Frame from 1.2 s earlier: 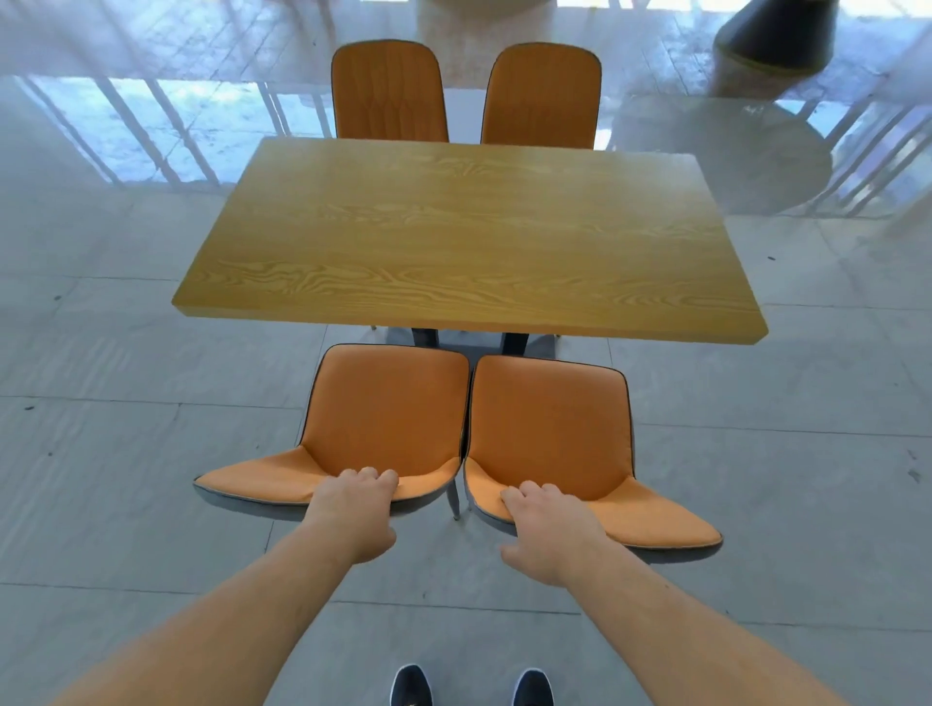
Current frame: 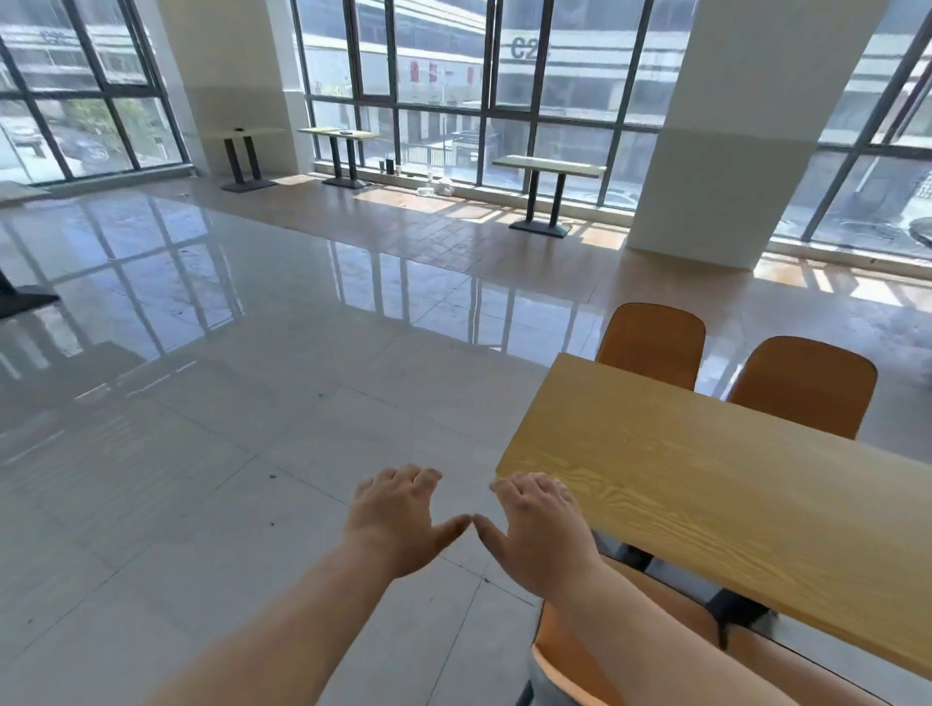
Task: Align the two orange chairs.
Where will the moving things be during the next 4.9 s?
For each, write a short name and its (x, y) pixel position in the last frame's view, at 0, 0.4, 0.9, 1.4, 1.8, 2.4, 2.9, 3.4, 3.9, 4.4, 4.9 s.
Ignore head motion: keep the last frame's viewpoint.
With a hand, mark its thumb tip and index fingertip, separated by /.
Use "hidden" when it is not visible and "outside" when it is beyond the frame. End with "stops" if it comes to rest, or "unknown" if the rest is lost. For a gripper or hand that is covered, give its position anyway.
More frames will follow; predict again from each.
left hand: (470, 513)/(433, 469) (436, 389)/(413, 367) (455, 290)/(440, 280) (475, 235)/(474, 229) (515, 231)/(516, 227) (572, 201)/(576, 197) (610, 194)/(621, 193) (682, 206)/(695, 208) (764, 222)/(784, 227) (794, 242)/(821, 256) (782, 282)/(806, 301)
right hand: (476, 512)/(494, 482) (437, 397)/(452, 385) (457, 297)/(470, 296) (481, 240)/(497, 243) (516, 233)/(531, 240) (576, 209)/(588, 213) (614, 193)/(628, 198) (685, 211)/(698, 220) (768, 226)/(781, 237) (799, 239)/(801, 256) (782, 288)/(776, 304)

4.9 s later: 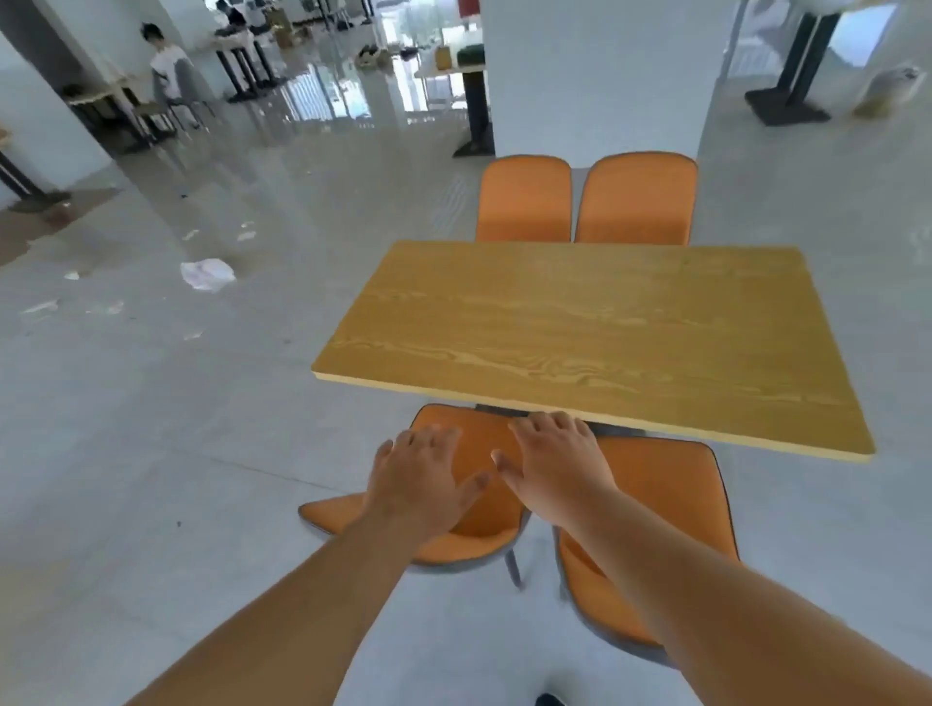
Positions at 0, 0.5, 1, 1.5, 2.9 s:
orange chair: (655, 524) (655, 524) (624, 547) (623, 536) (603, 550)
orange chair: (463, 509) (463, 509) (463, 509) (438, 486) (433, 497)
left hand: (489, 468)/(453, 429) (505, 552)/(494, 516) (484, 577)/(465, 550) (448, 572)/(448, 554) (456, 573)/(446, 568)
right hand: (495, 452)/(513, 427) (572, 571)/(605, 565) (579, 631)/(596, 609) (607, 620)/(595, 607) (547, 617)/(545, 609)

